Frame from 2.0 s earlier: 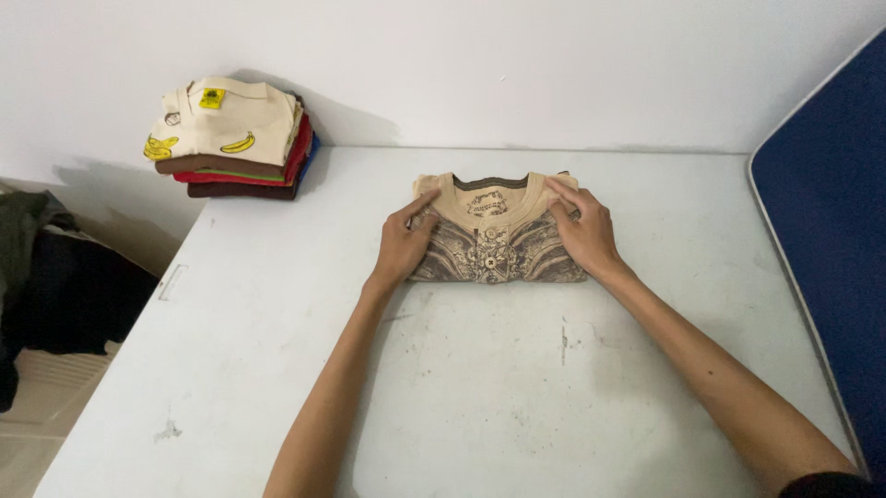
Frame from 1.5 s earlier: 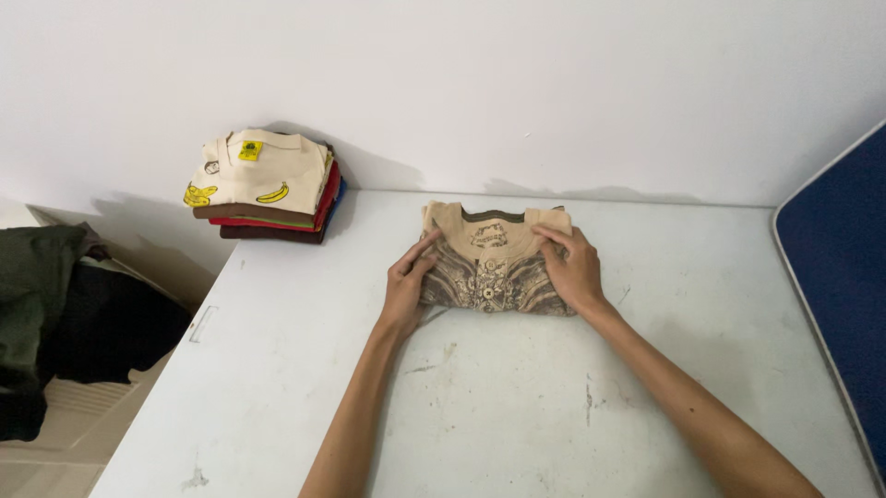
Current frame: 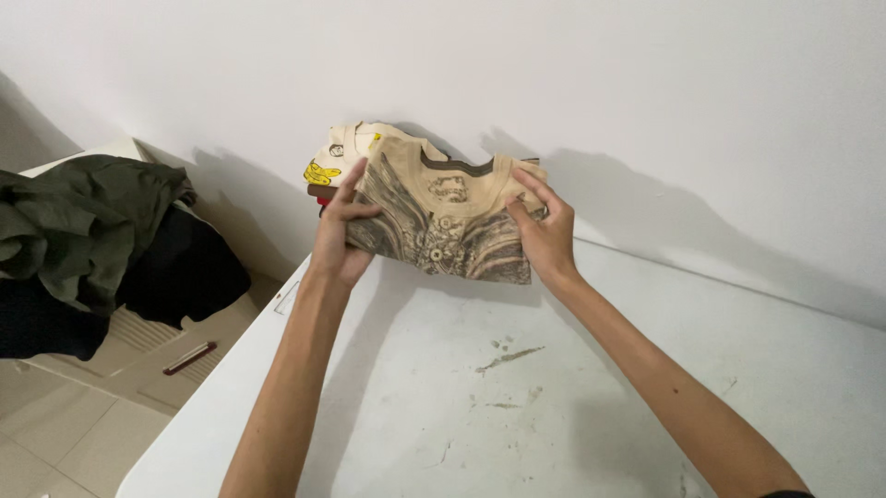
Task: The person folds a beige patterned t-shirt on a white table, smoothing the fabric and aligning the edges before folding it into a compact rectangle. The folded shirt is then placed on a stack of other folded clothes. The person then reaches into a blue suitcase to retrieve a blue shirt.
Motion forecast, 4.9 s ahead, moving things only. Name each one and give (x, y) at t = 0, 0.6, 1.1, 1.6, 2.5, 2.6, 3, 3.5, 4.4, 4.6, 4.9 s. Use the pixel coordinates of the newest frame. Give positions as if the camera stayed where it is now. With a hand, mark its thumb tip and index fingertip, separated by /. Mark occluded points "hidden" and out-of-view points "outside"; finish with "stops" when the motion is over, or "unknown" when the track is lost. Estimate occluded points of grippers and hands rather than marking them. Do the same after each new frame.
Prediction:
beige patterned t-shirt: (443, 214) (369, 154) (358, 166) (363, 163) (475, 240) stops
left hand: (375, 213)/(367, 159) (314, 158)/(327, 153) (315, 172)/(310, 158) (318, 163)/(302, 150) (388, 212)/(363, 173) (403, 220)/(365, 190) (522, 326)/(518, 303) (651, 395)/(636, 347) (884, 407)/(883, 390) outside outside
right hand: (506, 197)/(515, 167) (425, 178)/(436, 145) (424, 187)/(437, 150) (425, 177)/(440, 152) (428, 221)/(438, 175) (441, 226)/(456, 180) (578, 315)/(589, 298) (735, 388)/(728, 386) outside outside outside

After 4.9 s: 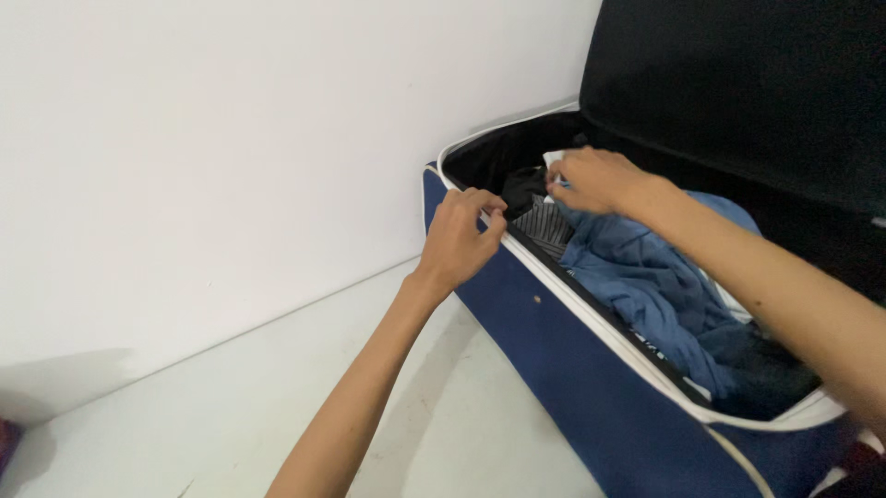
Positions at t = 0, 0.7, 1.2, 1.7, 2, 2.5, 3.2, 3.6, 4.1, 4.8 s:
blue shirt: (651, 277) (694, 279) (653, 220) (658, 211) (635, 225) (564, 256) outside outside outside outside
left hand: (499, 215)/(500, 209) (599, 275)/(555, 243) (549, 143)/(539, 147) (605, 200)/(551, 165) (560, 152)/(543, 133) (476, 160)/(468, 130) (256, 345)/(235, 311) (228, 452)/(193, 383) (212, 448)/(228, 405) (105, 420)/(104, 421)
right hand: (554, 192)/(556, 185) (582, 222)/(595, 226) (599, 167)/(607, 147) (658, 105)/(638, 133) (589, 173)/(588, 162) (498, 175)/(498, 150) (296, 335)/(307, 305) (282, 386)/(289, 348) (399, 396)/(402, 358) (389, 301)/(389, 288)

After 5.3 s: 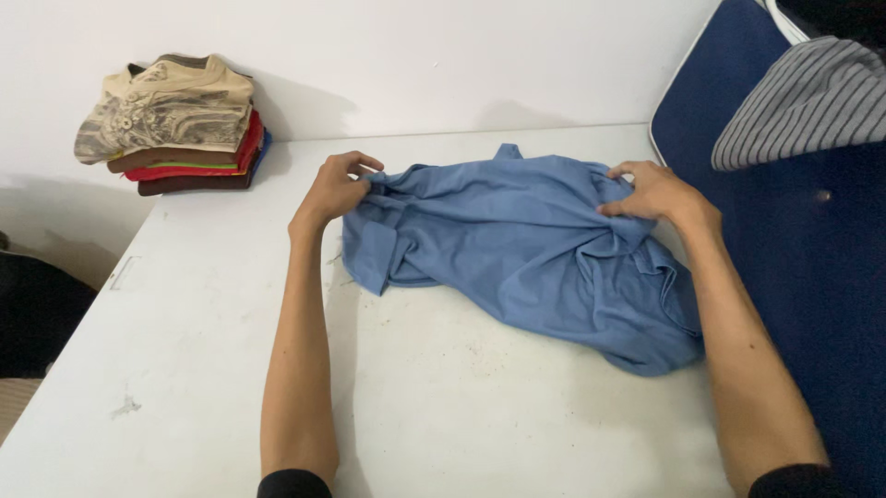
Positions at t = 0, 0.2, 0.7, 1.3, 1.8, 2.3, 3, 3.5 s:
blue shirt: (523, 249) (517, 245) (551, 268) (540, 257) (527, 235) (532, 232) (570, 242) (499, 220)
left hand: (358, 186)/(377, 168) (341, 138)/(354, 138) (500, 181)/(502, 186) (422, 173)/(435, 164) (394, 134)/(397, 129) (350, 117)/(340, 117) (480, 260)/(465, 243) (434, 177)/(421, 176)
right hand: (602, 217)/(612, 177) (627, 240)/(615, 214) (503, 216)/(497, 174) (533, 208)/(540, 205) (558, 177)/(569, 142) (584, 162)/(594, 149) (624, 114)/(599, 102) (593, 154)/(608, 102)

